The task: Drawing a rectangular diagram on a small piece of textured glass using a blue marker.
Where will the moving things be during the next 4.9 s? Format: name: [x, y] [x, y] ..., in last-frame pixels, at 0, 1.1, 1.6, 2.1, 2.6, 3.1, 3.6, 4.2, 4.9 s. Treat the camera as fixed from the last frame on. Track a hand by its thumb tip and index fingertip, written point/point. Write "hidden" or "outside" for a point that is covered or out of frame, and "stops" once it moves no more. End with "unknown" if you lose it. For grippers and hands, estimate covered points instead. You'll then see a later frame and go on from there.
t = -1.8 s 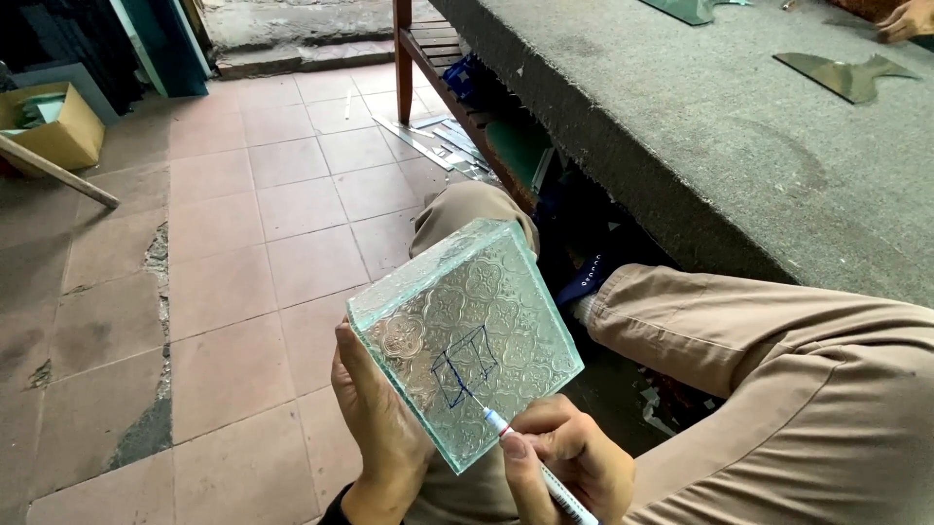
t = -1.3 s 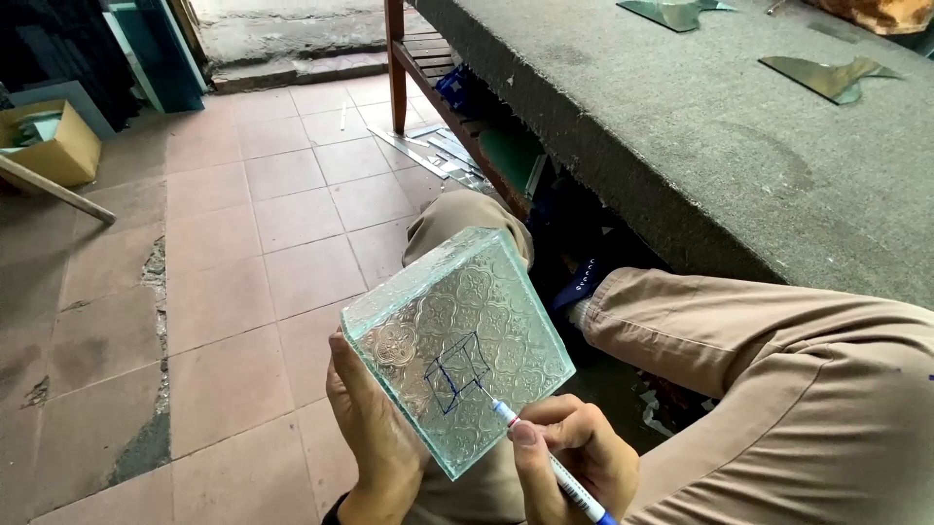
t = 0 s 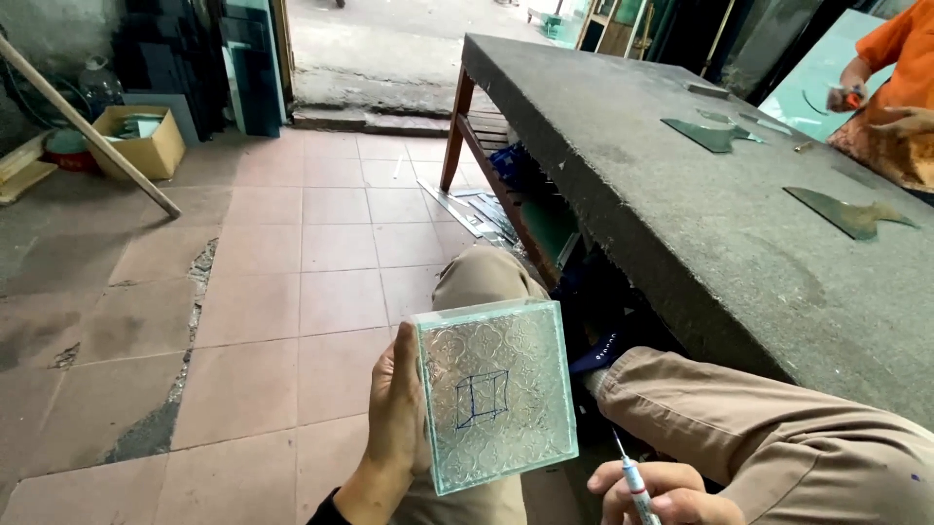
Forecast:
textured glass box: [495, 394] [722, 459] [751, 476] [752, 496] [708, 455] [744, 492] [747, 491] [725, 481] [721, 476]
blue marker with white barrel: [638, 489] outside outside outside outside outside outside outside outside
left hand: [405, 328]/[431, 321] [665, 345]/[637, 348] [687, 361]/[703, 369] [683, 381]/[674, 402] [648, 357]/[615, 353] [652, 385]/[637, 386] [663, 383]/[672, 405] [645, 379]/[616, 371] [644, 378]/[613, 367]
right hand: [653, 520]/[638, 498] outside outside outside outside outside outside outside outside

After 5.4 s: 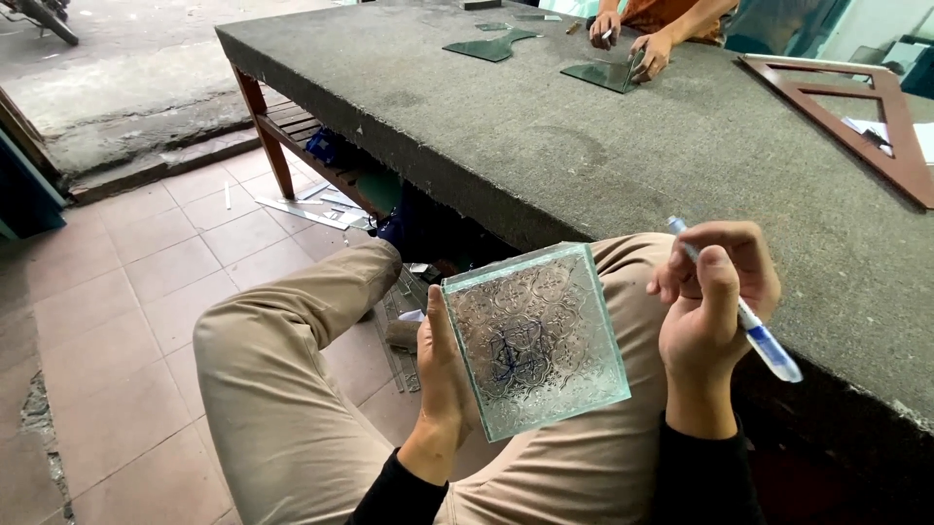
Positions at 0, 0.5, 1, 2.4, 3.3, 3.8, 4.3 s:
blue marker with white barrel: [734, 299] [657, 380] [631, 393] [655, 371] [689, 334] [705, 327] [703, 326]
translucent blue marker cap: [778, 359] [731, 420] [706, 420] [733, 405] [751, 352] [775, 344] [773, 342]
left hand: [430, 297]/[433, 296] [437, 296]/[446, 286] [440, 295]/[474, 272] [433, 299]/[443, 283] [428, 308]/[428, 293] [435, 300]/[415, 291] [432, 303]/[416, 292]
right hand: [710, 251]/[686, 246] [592, 356]/[604, 344] [561, 368]/[586, 376] [593, 336]/[612, 351] [651, 301]/[659, 320] [665, 292]/[669, 315] [665, 294]/[670, 309]

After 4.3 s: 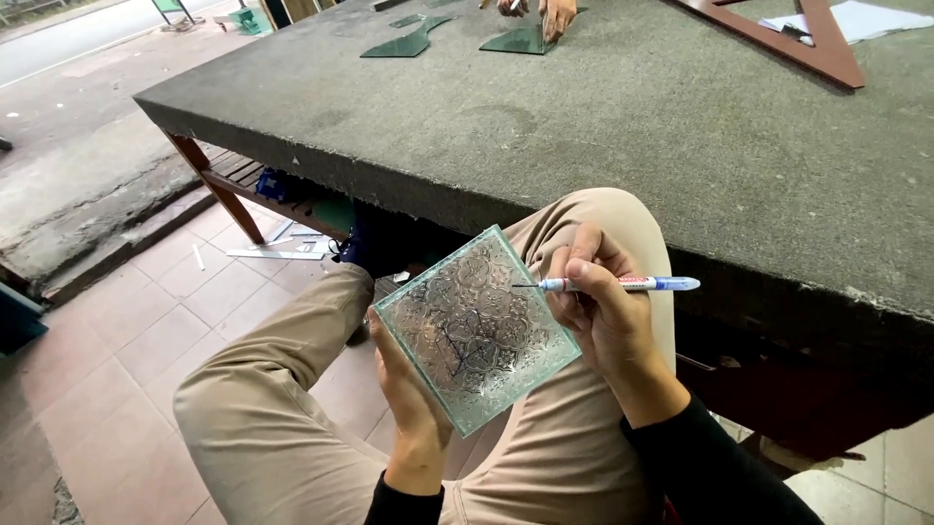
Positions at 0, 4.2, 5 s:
textured glass box: [476, 330] [389, 345] [7, 443]
blue marker with white barrel: [613, 284] [518, 374] [250, 491]
translucent blue marker cap: [677, 283] [504, 445] hidden
right hand: [570, 263]/[581, 275] [455, 396]/[514, 363] outside/[231, 500]

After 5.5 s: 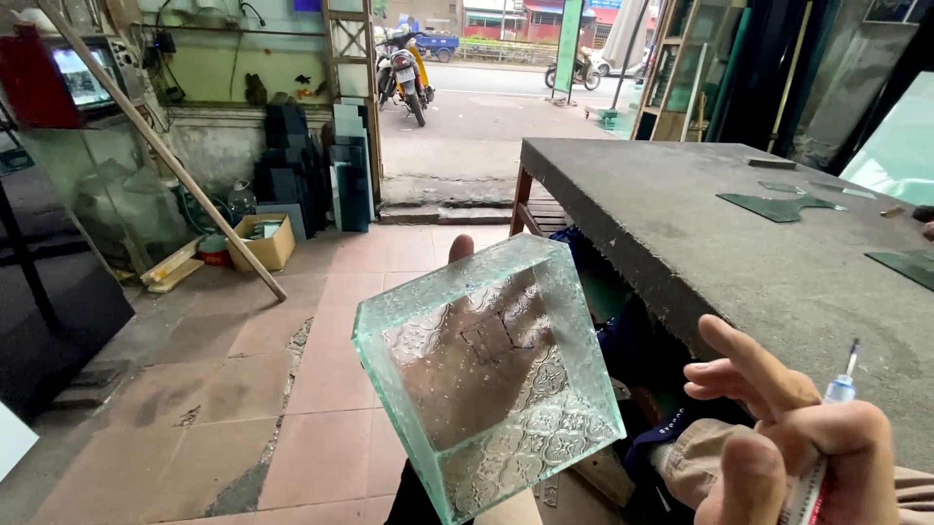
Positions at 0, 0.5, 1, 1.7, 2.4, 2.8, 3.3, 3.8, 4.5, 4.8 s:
textured glass box: [489, 372] [540, 329] [555, 338] [530, 324] [555, 341] [555, 343] [547, 361] [556, 372] [551, 356] [558, 360]
blue marker with white barrel: [817, 459] [730, 444] [705, 424] [709, 434] [694, 435] [685, 426] [779, 439] [778, 426] [759, 430] [755, 427]
translucent blue marker cap: hidden [714, 522] [709, 519] [703, 516] [682, 523] [676, 510] [713, 509] [757, 507] [744, 511] [741, 504]
left hand: [407, 327]/[473, 239] [449, 313]/[514, 279] [481, 320]/[522, 301] [452, 325]/[474, 288] [442, 428]/[497, 366] [472, 411]/[518, 370] [444, 338]/[526, 286] [448, 323]/[549, 267] stops
right hand: [753, 407]/[774, 436] [662, 373]/[714, 406] [624, 372]/[699, 400] [613, 387]/[698, 404] [607, 382]/[692, 405] [598, 384]/[678, 405] [684, 392]/[736, 401] [697, 352]/[730, 362] [682, 351]/[699, 361] [680, 348]/[696, 360]

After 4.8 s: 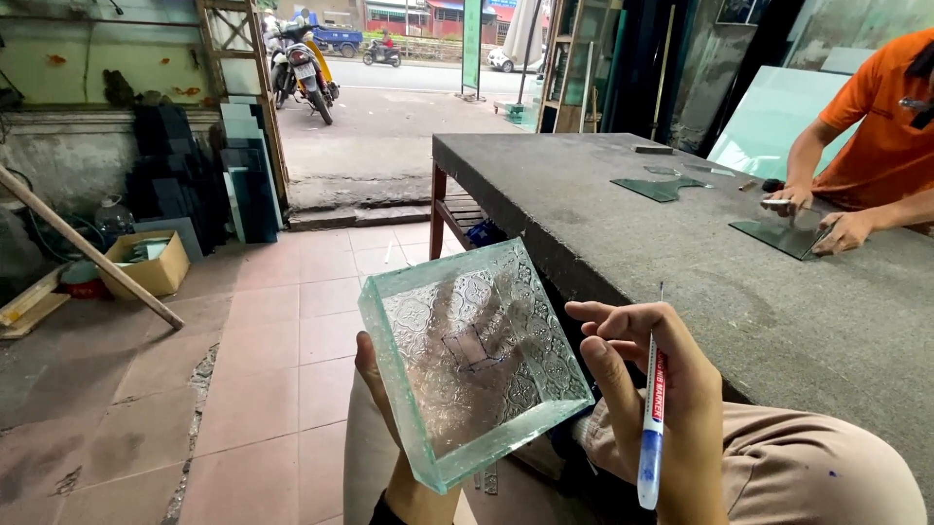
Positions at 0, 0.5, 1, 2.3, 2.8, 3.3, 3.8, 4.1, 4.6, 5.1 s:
textured glass box: [476, 362] [478, 371] [560, 326] [817, 351] stops
blue marker with white barrel: [654, 401] [653, 408] [669, 408] [732, 439] [781, 465] [788, 496] outside outside [774, 524] [746, 514]
translucent blue marker cap: [648, 475] [648, 480] [684, 468] [669, 469] [704, 482] [705, 493] [706, 502] [688, 463] [705, 499] [704, 507]
left hand: [362, 336]/[454, 269] [376, 340]/[450, 279] [520, 321]/[501, 266] [670, 493]/[690, 467] unknown
right hand: [585, 335]/[600, 345] [584, 340]/[595, 343] [591, 358]/[594, 350] [754, 414]/[727, 361] [749, 458]/[836, 469] [781, 492]/[757, 477] outside/[930, 492] outside/[788, 517] outside/[759, 506] [756, 508]/[738, 516]

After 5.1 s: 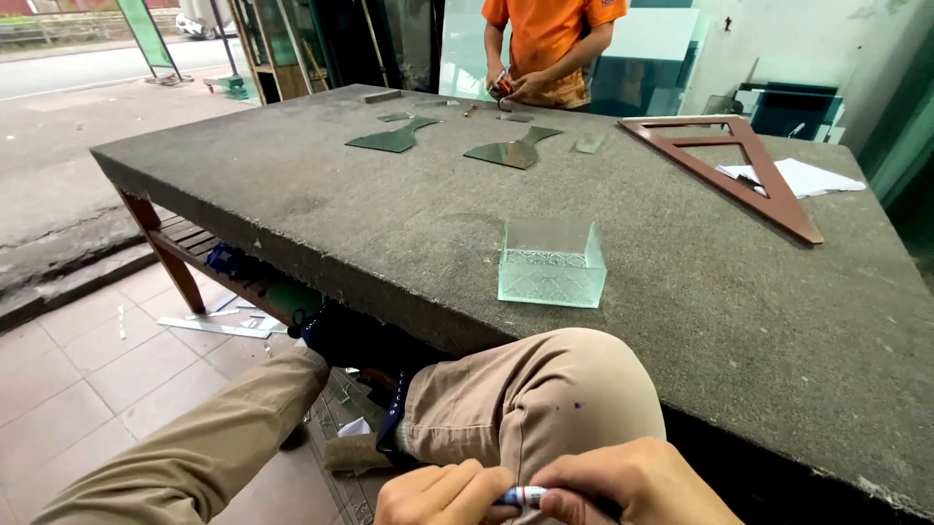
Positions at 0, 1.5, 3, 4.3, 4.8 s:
textured glass box: [552, 264] [539, 249] [626, 214] [585, 238] [576, 236]
blue marker with white barrel: [537, 497] hidden [483, 264] stops
translucent blue marker cap: [508, 497] hidden [461, 274] stops
left hand: [522, 496]/[503, 489] [498, 256]/[482, 234] [451, 424]/[454, 394] [449, 425]/[458, 399] [453, 415]/[463, 392]
right hand: [538, 500]/[532, 505] [587, 236]/[576, 228] [649, 228]/[594, 236] [623, 219]/[613, 227] [621, 221]/[596, 226]

